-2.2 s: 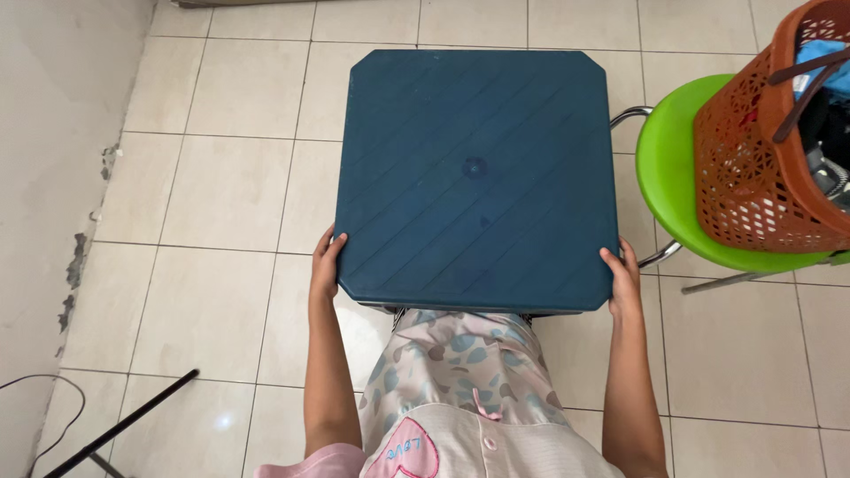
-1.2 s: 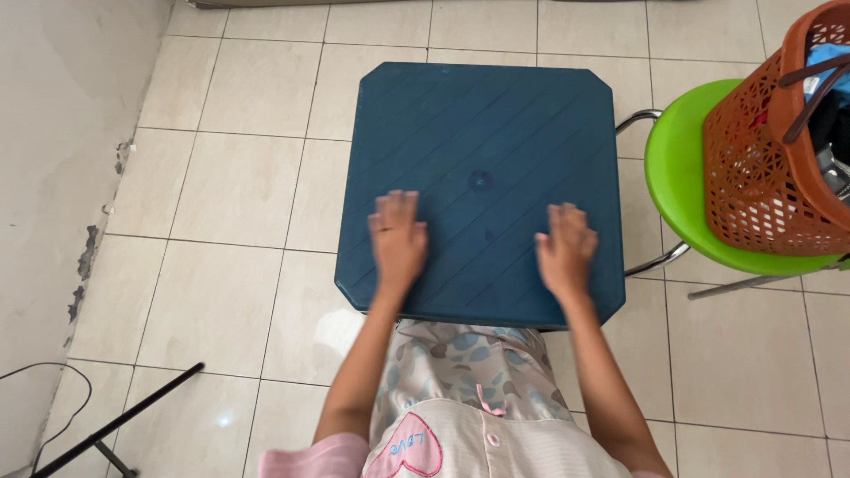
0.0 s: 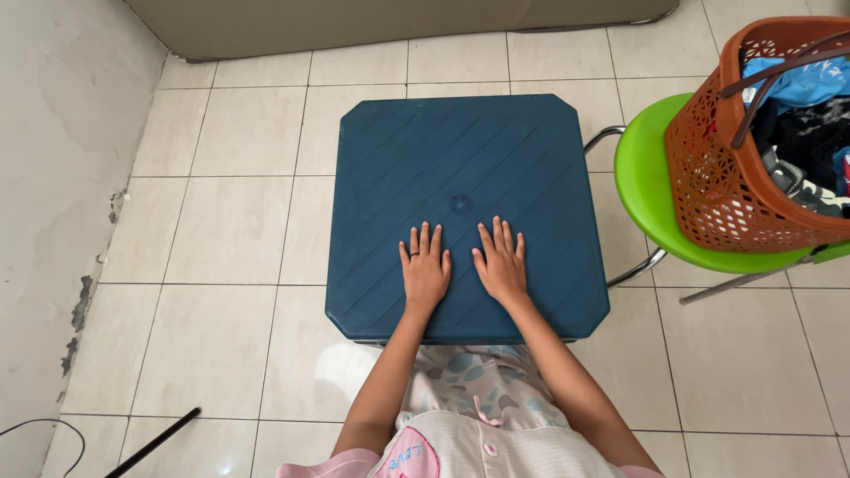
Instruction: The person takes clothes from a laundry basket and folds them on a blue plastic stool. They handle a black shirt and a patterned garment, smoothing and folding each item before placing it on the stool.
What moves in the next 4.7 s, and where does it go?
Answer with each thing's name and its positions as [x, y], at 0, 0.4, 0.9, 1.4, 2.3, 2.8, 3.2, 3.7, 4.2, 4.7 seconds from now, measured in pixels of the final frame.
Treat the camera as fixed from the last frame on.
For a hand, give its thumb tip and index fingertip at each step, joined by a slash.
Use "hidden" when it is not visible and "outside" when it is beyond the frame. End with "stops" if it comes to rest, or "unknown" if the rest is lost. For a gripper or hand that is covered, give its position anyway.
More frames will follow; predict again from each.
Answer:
orange laundry basket: [768, 139] [768, 139] [768, 139] [768, 139] outside [845, 147] outside [848, 135] [839, 146] outside
green plastic chair: [651, 183] [651, 183] [651, 183] [651, 183] [651, 183] [651, 183] [651, 183] outside outside outside
left hand: [446, 251]/[436, 226] [445, 250]/[436, 224] [525, 240]/[524, 209] [693, 207]/[750, 163] [704, 221]/[736, 198] [685, 224]/[695, 191] [630, 210]/[625, 212] [635, 202]/[643, 214] [631, 205]/[642, 223] [632, 221]/[627, 243]
right hand: [475, 250]/[483, 224] [486, 252]/[494, 226] [556, 249]/[573, 222] [741, 227]/[799, 193] [730, 239]/[757, 231] [724, 246]/[747, 241] [729, 243]/[748, 239] [729, 245]/[750, 237] [731, 254]/[748, 241] [733, 271]/[754, 260]

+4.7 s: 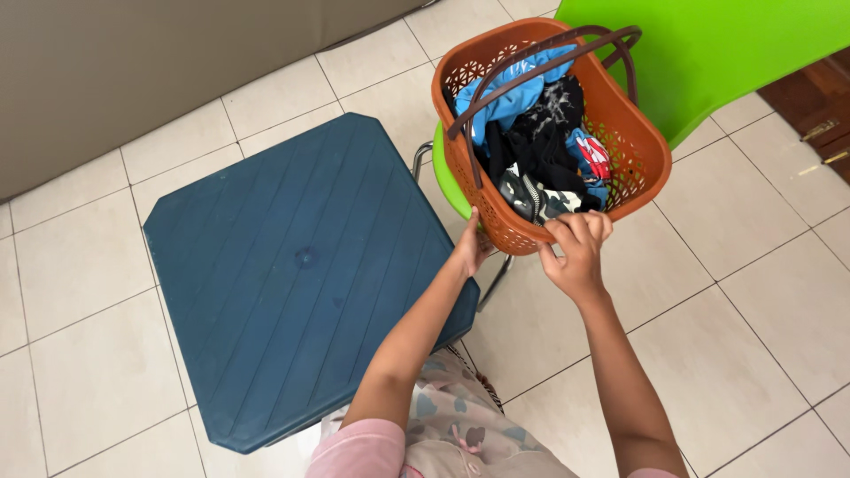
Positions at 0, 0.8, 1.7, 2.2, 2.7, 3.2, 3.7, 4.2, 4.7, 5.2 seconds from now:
orange laundry basket: [549, 133] [547, 146] [549, 153] [549, 155] [551, 144] [547, 144] [550, 145] [557, 149] stops
black T-shirt with camouflage pocket: [535, 170] [535, 170] [535, 170] [535, 170] [535, 170] [535, 170] [535, 170] [541, 187] [561, 168] [467, 150]
left hand: [472, 207]/[484, 223] [456, 214]/[436, 199] [431, 86]/[424, 56] [480, 110]/[487, 97] [560, 254]/[577, 224] [560, 265]/[571, 246] [547, 256]/[568, 242] [533, 215]/[546, 201] [547, 181]/[517, 85] [438, 116]/[442, 107]
right hand: [538, 239]/[546, 226] [541, 255]/[549, 243] [533, 265]/[541, 251] [531, 267]/[540, 249] [604, 252]/[618, 235] [595, 217]/[591, 218] [562, 199]/[579, 171] [553, 188]/[559, 166] [584, 125]/[587, 102] [544, 205]/[535, 151]

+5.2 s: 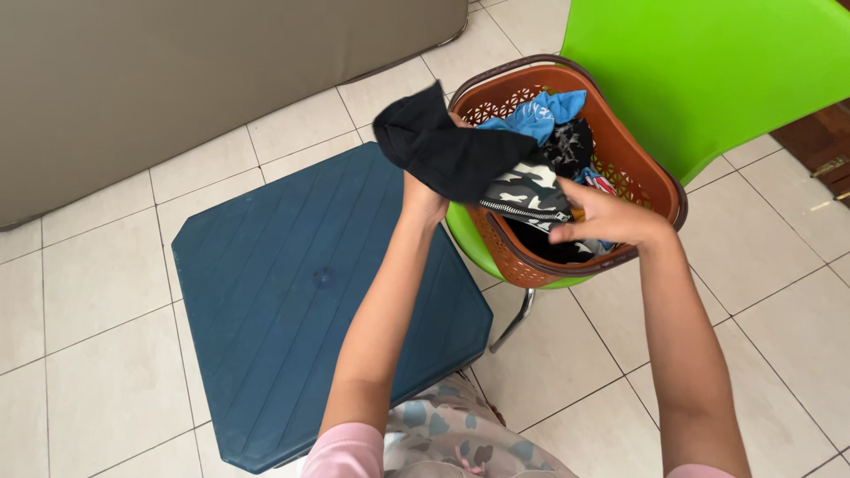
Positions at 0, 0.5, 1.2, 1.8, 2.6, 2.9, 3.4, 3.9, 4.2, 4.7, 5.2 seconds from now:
black T-shirt with camouflage pocket: [485, 166] [492, 154] [410, 133] [301, 144] [394, 281] [388, 284] [375, 286] stops
dark camouflage patterned garment: hidden hidden hidden hidden hidden hidden hidden [513, 180] [524, 194] [577, 170] [563, 189]
left hand: [454, 141]/[458, 134] [459, 105]/[453, 86] [296, 97]/[276, 76] [156, 150]/[161, 123] [356, 380]/[369, 321] [393, 327]/[390, 284] [497, 209]/[505, 189] [503, 197]/[514, 167] [502, 197]/[514, 167] [502, 200]/[514, 167] [502, 195]/[511, 160]
right hand: [551, 226]/[543, 177] [557, 198]/[547, 187] [521, 92]/[544, 87] [451, 98]/[471, 92] [472, 286]/[454, 276] [469, 279]/[454, 268] [553, 207]/[537, 184] [532, 213]/[513, 203] [553, 198]/[547, 184] [634, 159]/[643, 143] [600, 182]/[587, 153]

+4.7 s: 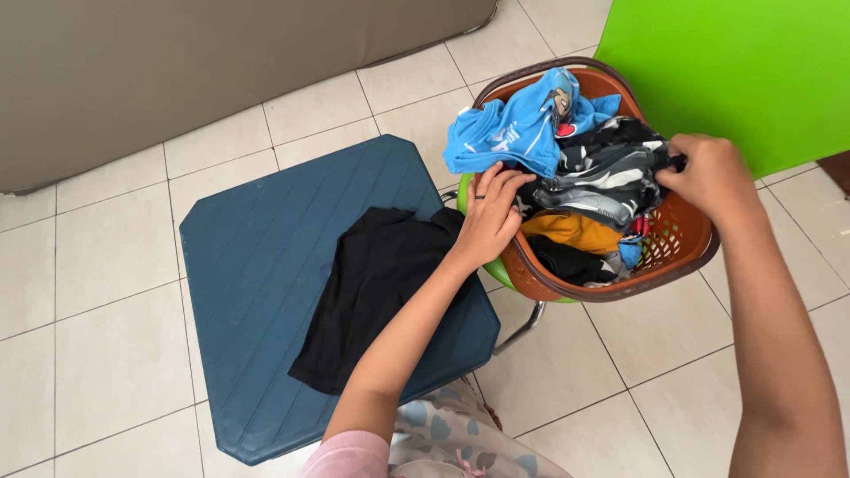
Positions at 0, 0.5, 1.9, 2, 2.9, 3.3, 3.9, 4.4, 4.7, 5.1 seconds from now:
black T-shirt with camouflage pocket: [376, 291] [376, 291] [376, 291] [376, 291] [393, 289] [382, 286] [402, 280] [391, 305] [382, 329] [367, 312]
dark camouflage patterned garment: [598, 179] [581, 201] [650, 161] [673, 145] [601, 191] [574, 221] stops
light blue cartoon-print garment: [523, 129] [523, 129] [542, 128] [546, 129] [533, 160] stops
left hand: [513, 214]/[529, 178] [512, 209]/[525, 173] [521, 172]/[535, 151] [522, 179]/[542, 163] [408, 243]/[412, 224] [345, 294]/[323, 270] [343, 305]/[337, 296] [310, 315]/[314, 273] [306, 305]/[301, 293] [254, 294]/[265, 274]
right hand: [661, 176]/[673, 158] [621, 201]/[611, 168] [757, 121]/[763, 111] [787, 101]/[793, 85] [582, 209]/[600, 177] [383, 308]/[372, 272] [332, 289]/[344, 290] [340, 295]/[345, 291] [335, 294]/[332, 295] [368, 275]/[363, 260]

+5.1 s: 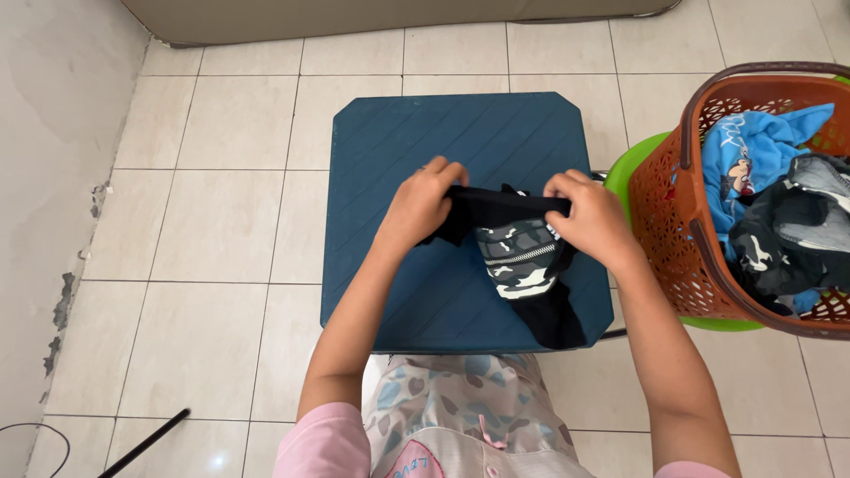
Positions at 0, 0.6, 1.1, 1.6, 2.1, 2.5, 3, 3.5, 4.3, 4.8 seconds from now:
black T-shirt with camouflage pocket: [515, 252] [506, 180] [479, 173] [475, 226] [473, 243] stops
left hand: [440, 197]/[460, 181] [419, 110]/[408, 105] [430, 212]/[416, 203] [413, 313]/[425, 299] [426, 339]/[425, 311] [477, 257]/[477, 225] [432, 241]/[414, 214] [397, 173]/[378, 156] [470, 210]/[470, 176] [453, 200]/[444, 167]
right hand: [550, 214]/[551, 198] [618, 140]/[617, 119] [605, 229]/[591, 198] [589, 299]/[570, 281] [584, 325]/[565, 295] [478, 259]/[483, 227] [533, 247]/[550, 220] [511, 220]/[526, 193] [475, 226]/[472, 199] [538, 175]/[546, 150]

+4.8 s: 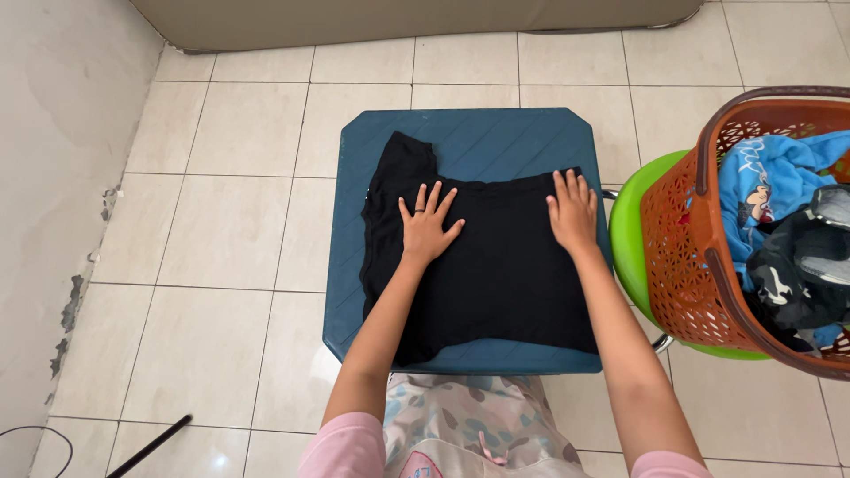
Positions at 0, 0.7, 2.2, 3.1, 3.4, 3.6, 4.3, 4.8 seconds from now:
left hand: [462, 222]/[453, 188] [464, 226]/[466, 196] [380, 364]/[412, 329] [371, 363]/[390, 349] [374, 336]/[384, 328] [390, 268]/[382, 261] [390, 269]/[381, 239] [384, 284]/[363, 262]
right hand: [549, 198]/[557, 172] [499, 224]/[508, 194] [567, 358]/[561, 316] [588, 348]/[591, 344] [602, 330]/[601, 325] [586, 287]/[590, 284] [589, 291]/[594, 288] [589, 289]/[596, 289]

